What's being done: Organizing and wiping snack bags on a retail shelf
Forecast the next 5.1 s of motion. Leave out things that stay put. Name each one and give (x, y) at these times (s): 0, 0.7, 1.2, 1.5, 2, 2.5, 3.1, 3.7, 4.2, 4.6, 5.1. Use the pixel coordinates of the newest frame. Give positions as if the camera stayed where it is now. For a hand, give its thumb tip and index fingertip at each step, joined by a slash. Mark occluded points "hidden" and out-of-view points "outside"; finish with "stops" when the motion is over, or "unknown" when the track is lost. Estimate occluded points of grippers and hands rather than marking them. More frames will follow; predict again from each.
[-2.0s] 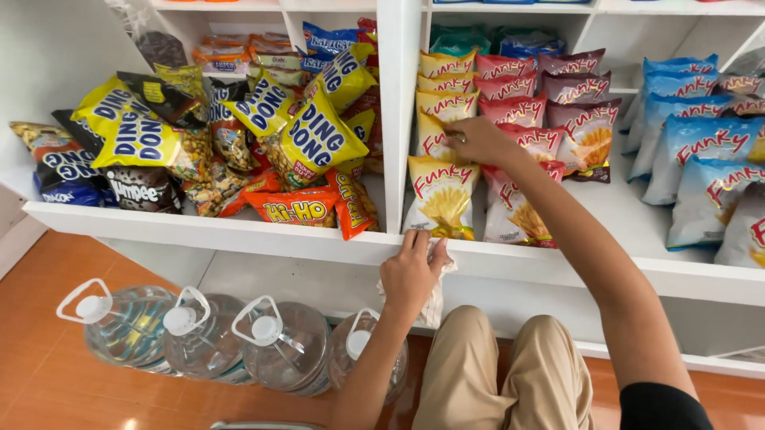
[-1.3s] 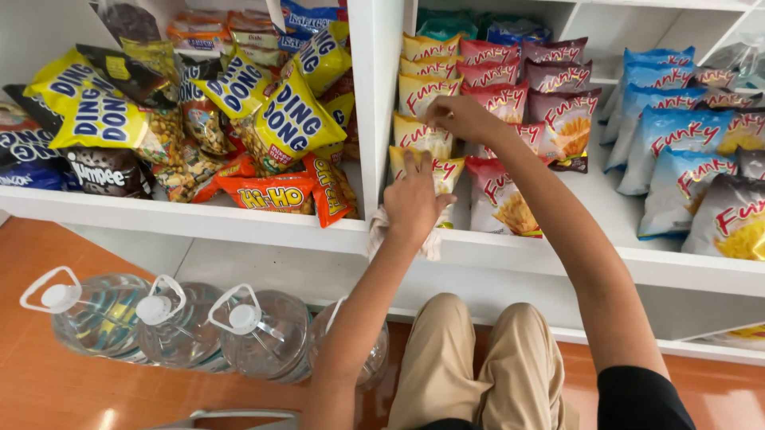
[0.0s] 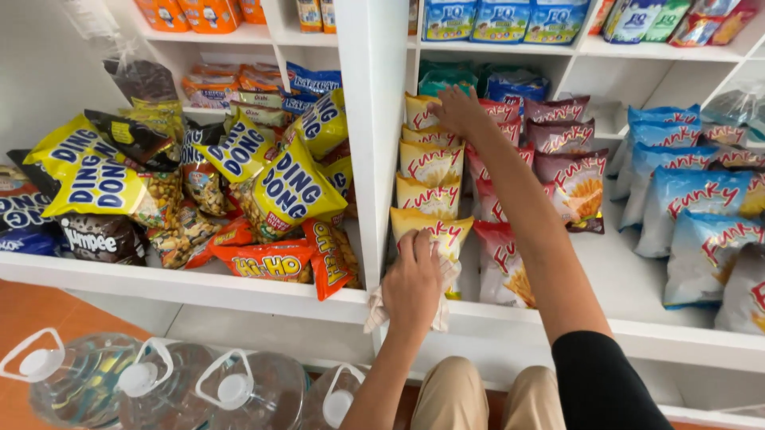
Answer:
cream striped cloth: (412, 299) (410, 296) (399, 300) (395, 303) (400, 308) (505, 303) (468, 257) (462, 261) (590, 399) outside (690, 422)
black and silver Funky snack bag: (746, 290) (746, 290) (746, 290) (746, 290) (746, 290) (746, 290) (746, 290) (746, 290) outside (628, 370) outside
yellow Funky snack bag: (430, 245) (432, 245) (426, 242) (421, 246) (430, 250) (443, 255) stops
maroon Funky snack bag: (574, 190) (574, 190) (559, 178) (567, 185) (573, 185) (554, 185) (532, 190) (646, 210) stops
left hand: (437, 244)/(427, 230) (440, 243)/(432, 239) (435, 244)/(425, 228) (430, 252)/(425, 241) (430, 253)/(425, 242) (533, 260)/(508, 231) (463, 243)/(440, 226) (447, 263)/(423, 256) (559, 362)/(578, 362) outside outside
right hand: (428, 103)/(438, 93) (420, 112)/(422, 110) (556, 149)/(571, 123) (543, 204)/(546, 207) (570, 181)/(538, 196) (596, 146)/(571, 168) (555, 143)/(565, 134) (637, 254)/(690, 202) outside outside outside/(671, 429)

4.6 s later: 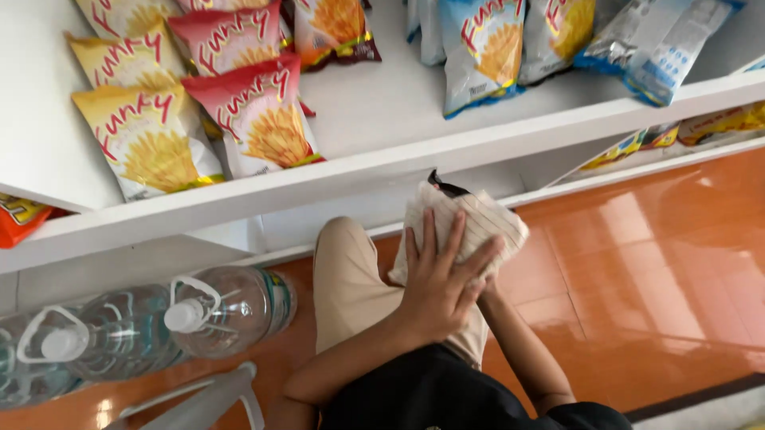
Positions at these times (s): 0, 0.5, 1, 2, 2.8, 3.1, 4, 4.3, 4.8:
cream striped cloth: (466, 229) (462, 222) (442, 215) (371, 218) (350, 223) (344, 163) (320, 166) (319, 168) (333, 168)
black and silver Funky snack bag: (447, 191) (464, 264) (460, 253) (428, 237) (490, 185) (378, 51) (334, 45) (346, 50) (346, 50)
black and silver Funky snack bag: (559, 33) (559, 33) (559, 33) (559, 33) (559, 33) (559, 33) (559, 33) (559, 33) (549, 8)
left hand: (483, 278)/(498, 245) (474, 249)/(492, 221) (429, 232)/(438, 202) (375, 248)/(364, 224) (330, 223)/(335, 198) (368, 174)/(364, 157) (361, 169)/(360, 154) (363, 166)/(355, 146) (381, 165)/(382, 148)
right hand: (565, 203)/(560, 201) (494, 243)/(482, 228) (461, 242)/(461, 226) (431, 249)/(453, 212) (498, 218)/(520, 164) (392, 30)/outside (340, 106)/(319, 40) (458, 33)/outside (529, 12)/outside

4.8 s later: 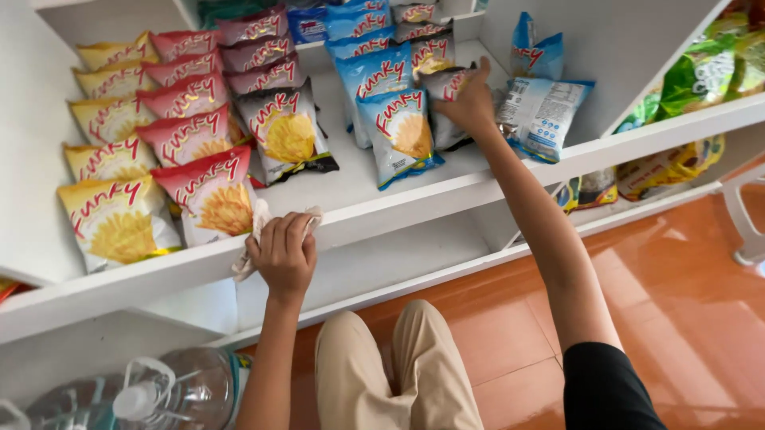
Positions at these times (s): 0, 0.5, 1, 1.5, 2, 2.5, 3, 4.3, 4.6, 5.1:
cream striped cloth: (263, 233) (261, 235) (280, 257) (365, 308) (377, 320) (384, 322) (346, 323) (291, 333) (341, 316) (340, 297)
black and silver Funky snack bag: (451, 102) (465, 164) (411, 304) (380, 321) (393, 320) (403, 326) (393, 345) (349, 313) (325, 300) (367, 332)
left hand: (308, 228)/(306, 214) (307, 229)/(304, 213) (264, 264)/(275, 252) (374, 335)/(385, 303) (386, 319)/(379, 293) (398, 339)/(388, 303) (340, 305)/(342, 286) (260, 349)/(252, 325) (373, 323)/(370, 295) (333, 294)/(342, 293)
right hand: (437, 105)/(486, 59) (484, 174)/(462, 127) (434, 288)/(415, 286) (392, 302)/(381, 297) (391, 324)/(388, 311) (407, 322)/(396, 323) (396, 345)/(400, 325) (364, 309)/(348, 302) (363, 323)/(374, 285) (369, 340)/(367, 322)

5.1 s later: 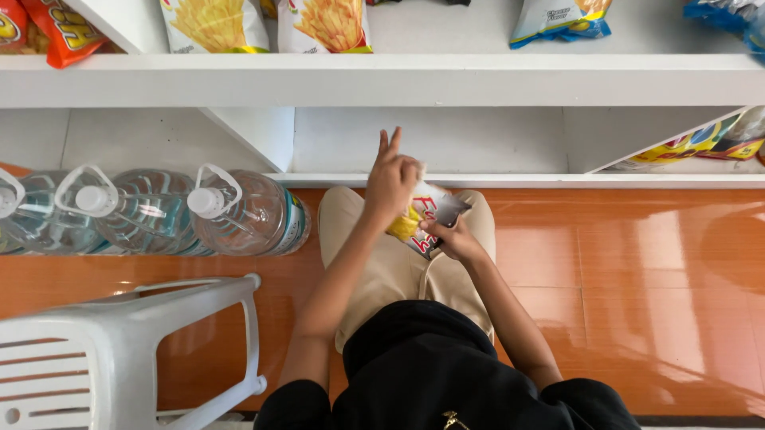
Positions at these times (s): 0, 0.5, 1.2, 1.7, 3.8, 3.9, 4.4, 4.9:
cream striped cloth: (412, 173) (413, 189) (375, 194) (370, 137) (349, 221) (406, 231) (413, 167) (387, 213)
black and silver Funky snack bag: (428, 217) (426, 183) (427, 206) (454, 117) (404, 2) stops
black and silver Funky snack bag: outside outside outside outside (474, 194) (455, 208) (426, 232) (424, 209)
left hand: (407, 167)/(414, 170) (452, 208)/(438, 175) (397, 210)/(356, 162) (422, 154)/(369, 110) (361, 252)/(351, 201) (436, 272)/(414, 209) (397, 171)/(401, 145) (408, 234)/(398, 204)
right hand: (423, 227)/(425, 209) (437, 202)/(431, 199) (442, 216)/(449, 206) (452, 160)/(476, 113) (452, 228)/(465, 201) (437, 230)/(440, 202) (408, 255)/(429, 227) (434, 223)/(453, 213)

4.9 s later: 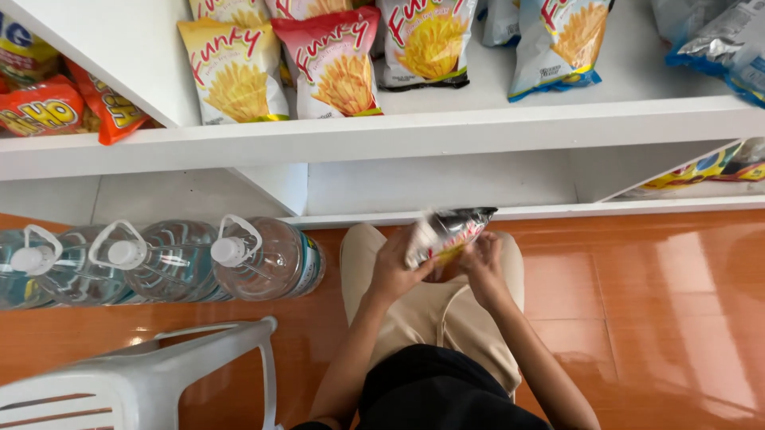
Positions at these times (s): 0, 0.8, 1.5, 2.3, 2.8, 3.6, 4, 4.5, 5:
cream striped cloth: (416, 242) (460, 223) (410, 198) (393, 120) (358, 107) (337, 80) (303, 96) (306, 86) (311, 79)
black and silver Funky snack bag: (452, 235) (432, 206) (481, 243) (444, 25) (434, 52) (434, 52) (434, 52) (434, 56) (462, 59)
left hand: (439, 261)/(426, 233) (488, 239)/(488, 209) (420, 211)/(414, 185) (410, 126)/(390, 91) (427, 84)/(414, 32) (376, 81)/(355, 41) (342, 94)/(319, 39) (343, 89)/(312, 42) (341, 86)/(310, 44)
right hand: (461, 248)/(479, 237) (456, 253)/(463, 235) (489, 254)/(494, 240) (450, 49)/(473, 17) outside/(480, 14) outside outside (436, 103)/(462, 53) (476, 97)/(475, 67)

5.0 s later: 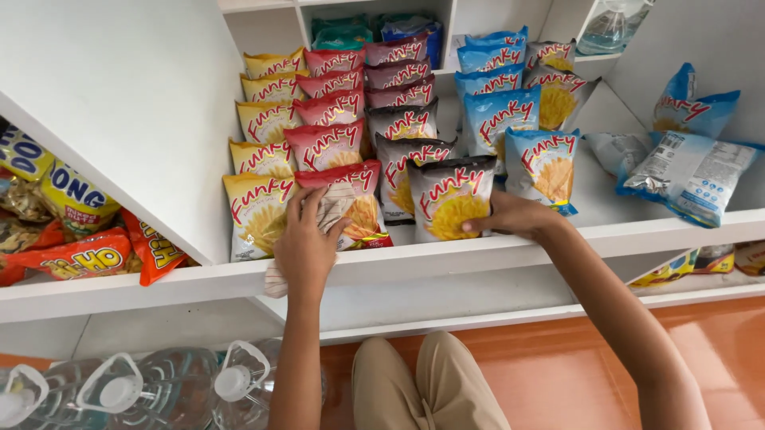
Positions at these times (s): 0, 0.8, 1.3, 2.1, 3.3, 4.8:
cream striped cloth: (325, 217) (286, 235) (311, 202) (228, 243) (551, 229) (526, 336)
black and silver Funky snack bag: (453, 199) (432, 199) stops
black and silver Funky snack bag: (559, 99) (559, 99) (559, 99) (559, 99) (554, 96) (475, 378)
yellow Funky snack bag: (258, 215) (257, 196) (253, 196) (262, 181) (285, 194) (285, 194)
red Funky snack bag: (347, 207) (344, 187) (343, 175) (340, 162) (352, 177) (352, 177)
red Funky snack bag: (325, 146) (327, 131) (329, 119) (330, 117) (355, 116) hidden
left hand: (350, 222)/(326, 191) (349, 217)/(336, 162) (334, 232)/(324, 153) (280, 230)/(250, 162) (556, 228)/(562, 216) (530, 353)/(537, 328)
right hand: (467, 228)/(464, 202) (465, 183)/(465, 166) (428, 203)/(439, 183) (324, 177)/(304, 163) (550, 105)/(579, 114) (498, 382)/(509, 349)

